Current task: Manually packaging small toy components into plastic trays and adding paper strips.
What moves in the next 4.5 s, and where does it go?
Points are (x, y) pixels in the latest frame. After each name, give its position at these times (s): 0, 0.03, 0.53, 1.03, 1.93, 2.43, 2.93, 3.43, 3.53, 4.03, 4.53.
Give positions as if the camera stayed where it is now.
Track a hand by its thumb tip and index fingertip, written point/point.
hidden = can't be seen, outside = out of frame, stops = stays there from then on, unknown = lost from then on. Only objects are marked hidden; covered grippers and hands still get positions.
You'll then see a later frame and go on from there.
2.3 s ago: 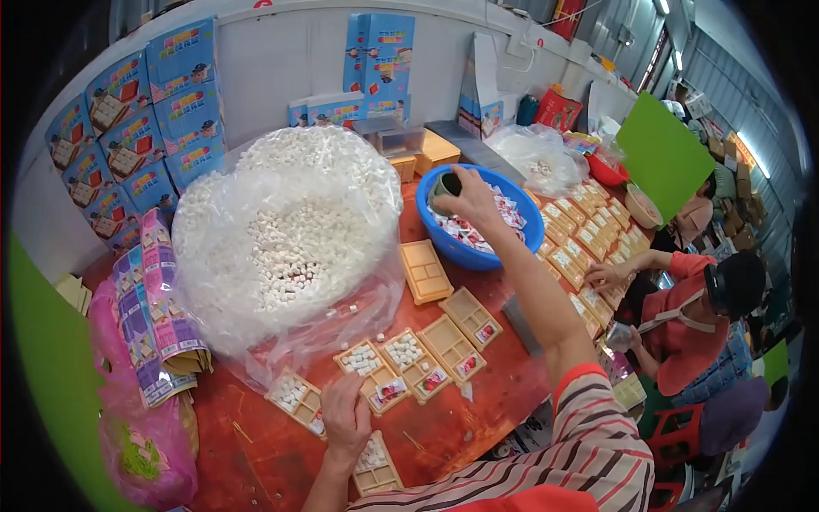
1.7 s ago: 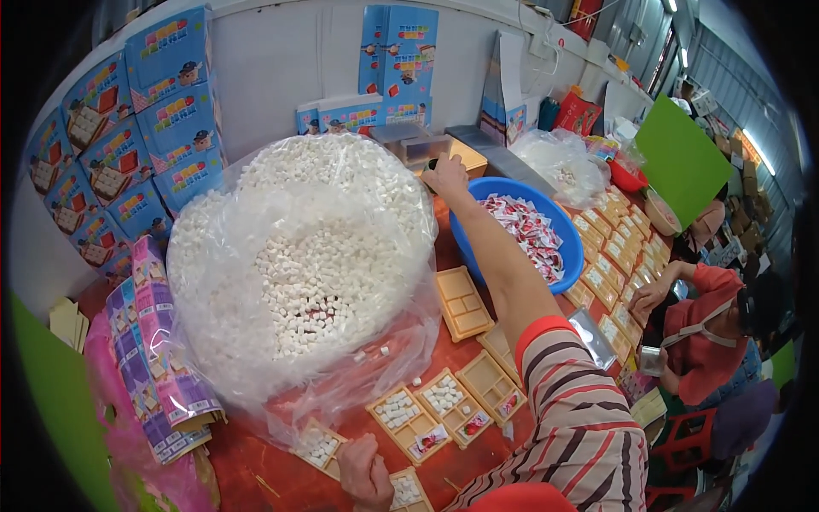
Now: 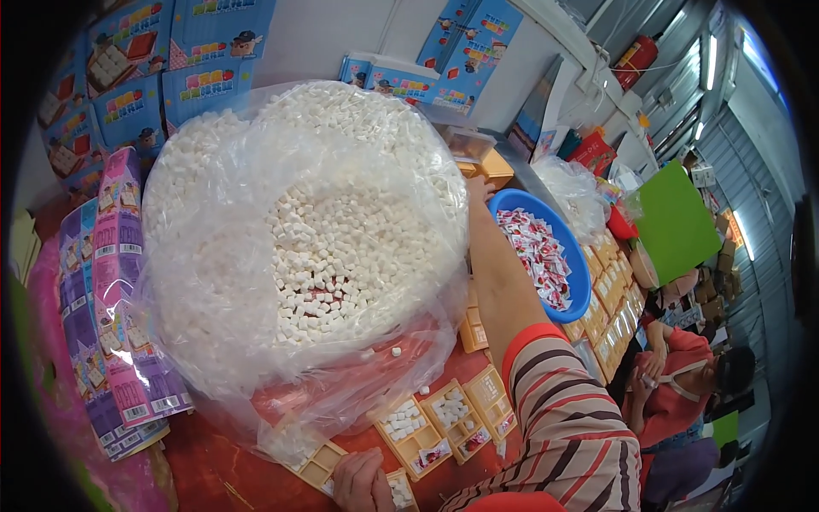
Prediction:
tan compartment tray with white pieces and sachet: (316, 462) (316, 462) (316, 462) (316, 462) (316, 462) (316, 462) (316, 462) (316, 462) (316, 462) (316, 462) (318, 490)
right hand: (455, 174)/(479, 180) (453, 173)/(478, 178) (415, 172)/(424, 167) (375, 221)/(404, 189) unknown

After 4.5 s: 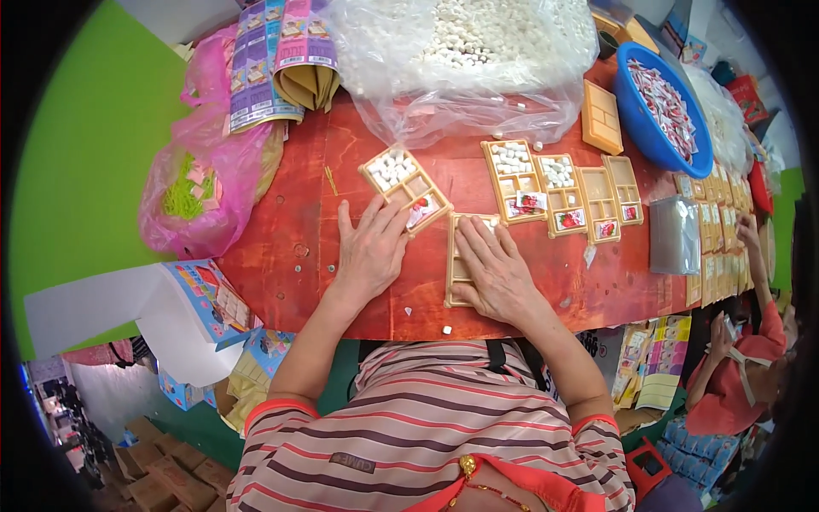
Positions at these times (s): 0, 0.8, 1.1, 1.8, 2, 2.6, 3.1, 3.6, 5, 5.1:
tan compartment tray with white pieces and sachet: (406, 188) (396, 237) (394, 237) (402, 241) (406, 243) (408, 239) (399, 242) stops
left hand: (402, 236)/(404, 210) (394, 241)/(372, 199) (384, 238)/(365, 196) (394, 245)/(380, 206) (401, 245)/(385, 199) (413, 251)/(402, 198) (452, 295)/(465, 262) (458, 279)/(459, 238) (226, 199)/(210, 195) (226, 199)/(215, 199)

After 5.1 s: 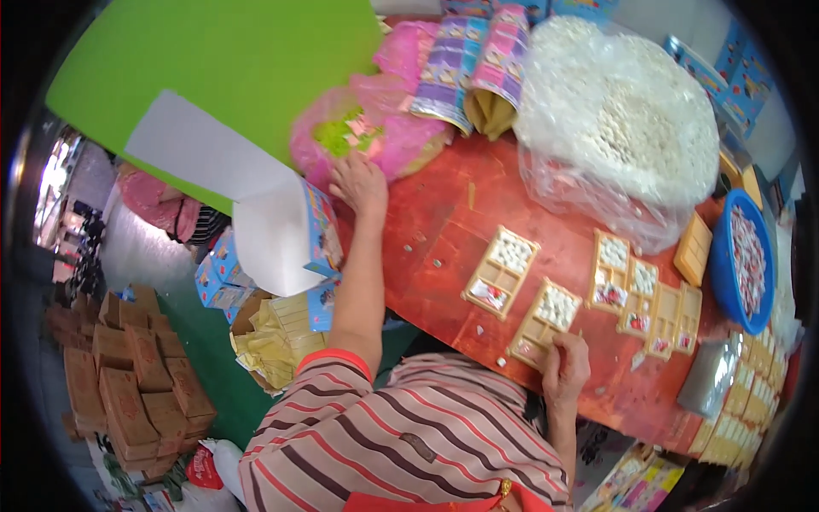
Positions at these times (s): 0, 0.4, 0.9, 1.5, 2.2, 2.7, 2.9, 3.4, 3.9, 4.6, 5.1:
tan compartment tray with white pieces: (544, 325) (544, 325) (544, 325) (547, 306) stops
handful of red and white sachets: hidden hidden hidden hidden hidden hidden hidden hidden (746, 276) (632, 329) (601, 315)
left hand: (366, 161)/(356, 156) (357, 159)/(354, 156) (451, 270)/(456, 243) (473, 321)/(486, 293) (445, 185)/(446, 166) (463, 213)/(474, 195) (467, 224)/(476, 207) (443, 251)/(450, 236) (500, 256)/(513, 241) (642, 302)/(651, 288) (588, 294)/(606, 300)
right hand: (557, 347)/(557, 341) (545, 346)/(547, 343) (539, 358)/(545, 351) (544, 345)/(551, 334) (599, 366)/(606, 358) (737, 405)/(740, 402) (747, 349)/(749, 344) (720, 268)/(726, 264) (743, 271)/(746, 267) (642, 324)/(648, 310) (602, 321)/(614, 316)

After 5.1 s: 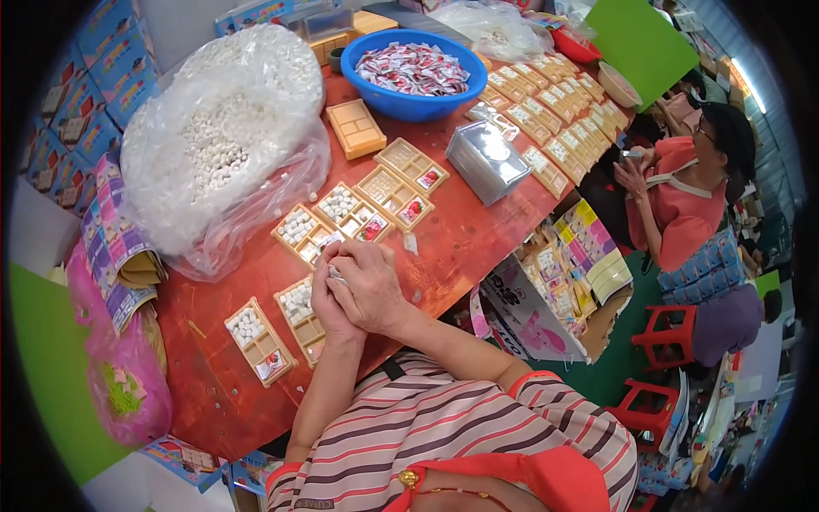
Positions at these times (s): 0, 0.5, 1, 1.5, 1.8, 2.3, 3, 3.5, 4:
handful of red and white sachets: (337, 273) (312, 307) (331, 322) (271, 404) (265, 405) (281, 402) (295, 395) stops
single red and white sachet: hidden hidden (356, 280) (326, 324) (310, 350) (318, 350) (323, 352) (324, 359) (330, 345)
left hand: (319, 272)/(335, 254) (322, 279)/(337, 269) (308, 293)/(329, 288) (245, 382)/(258, 374) (238, 385)/(250, 376) (256, 377)/(269, 371) (273, 371)/(288, 367) stops
right hand: (331, 284)/(334, 267) (313, 316)/(310, 275) (350, 291)/(338, 269) (337, 320)/(309, 306) (325, 346)/(295, 333) (338, 347)/(324, 341) (332, 343)/(328, 338) (338, 345)/(333, 339) (349, 345)/(338, 341)

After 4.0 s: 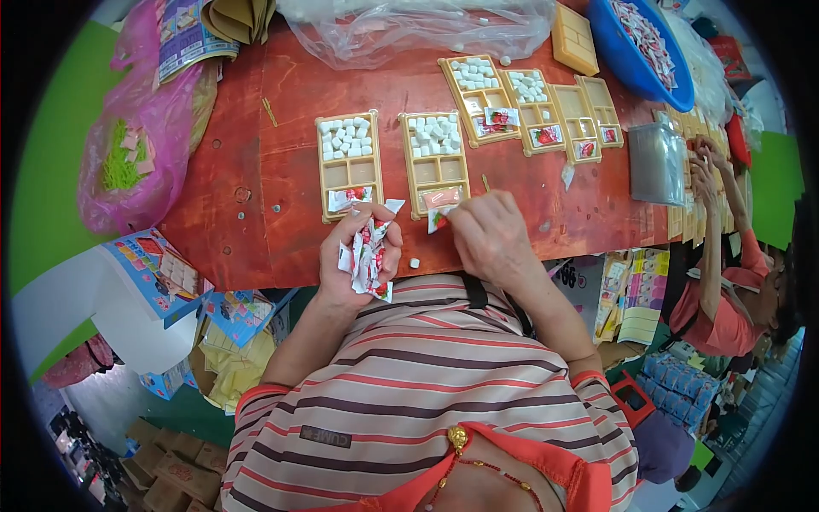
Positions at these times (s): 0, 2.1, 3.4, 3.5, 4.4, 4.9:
handful of red and white sachets: (367, 253) (407, 257) (612, 10) outside hidden hidden
single red and white sachet: (440, 218) (446, 195) stops
left hand: (357, 211)/(384, 216) (412, 211)/(435, 217) outside/(626, 2) outside (576, 86)/(578, 84) (505, 302)/(496, 285)
right hand: (457, 230)/(451, 219) (646, 160)/(642, 162) (528, 209)/(541, 194) (524, 208)/(537, 192) (532, 210)/(544, 196) (481, 287)/(523, 205)

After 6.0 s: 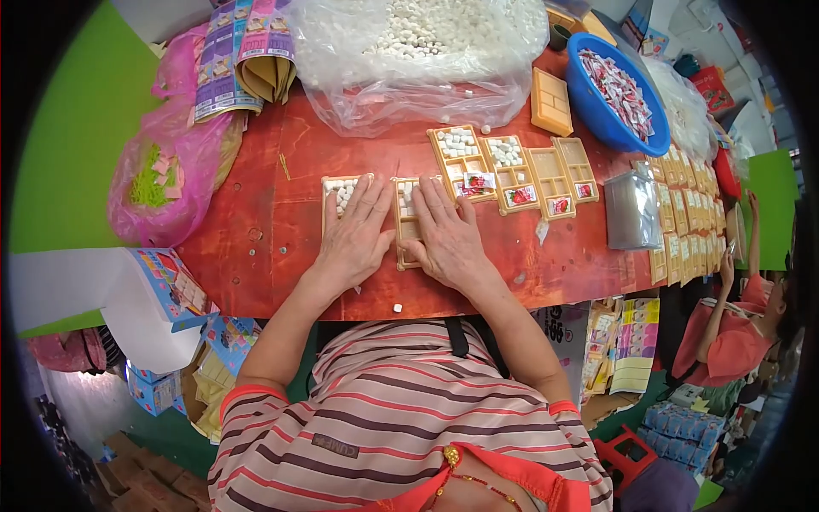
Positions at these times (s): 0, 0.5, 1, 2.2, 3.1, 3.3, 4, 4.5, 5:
tan compartment tray with white pieces and sachet: (343, 220) (346, 220) (354, 218) (371, 214) stops
left hand: (388, 233)/(387, 185) (356, 231)/(350, 191) (358, 231)/(359, 199) (344, 221)/(354, 200) (361, 237)/(371, 219) (366, 240)/(376, 223) (382, 248)/(393, 230) (387, 250)/(398, 234) (422, 273)/(436, 258)
right hand: (405, 239)/(421, 189) (393, 243)/(410, 192) (464, 181)/(466, 165) (639, 214)/(642, 216) (641, 226)/(639, 228) (644, 225)/(639, 228) (643, 226)/(638, 230) (650, 226)/(645, 231) (641, 226)/(640, 232)

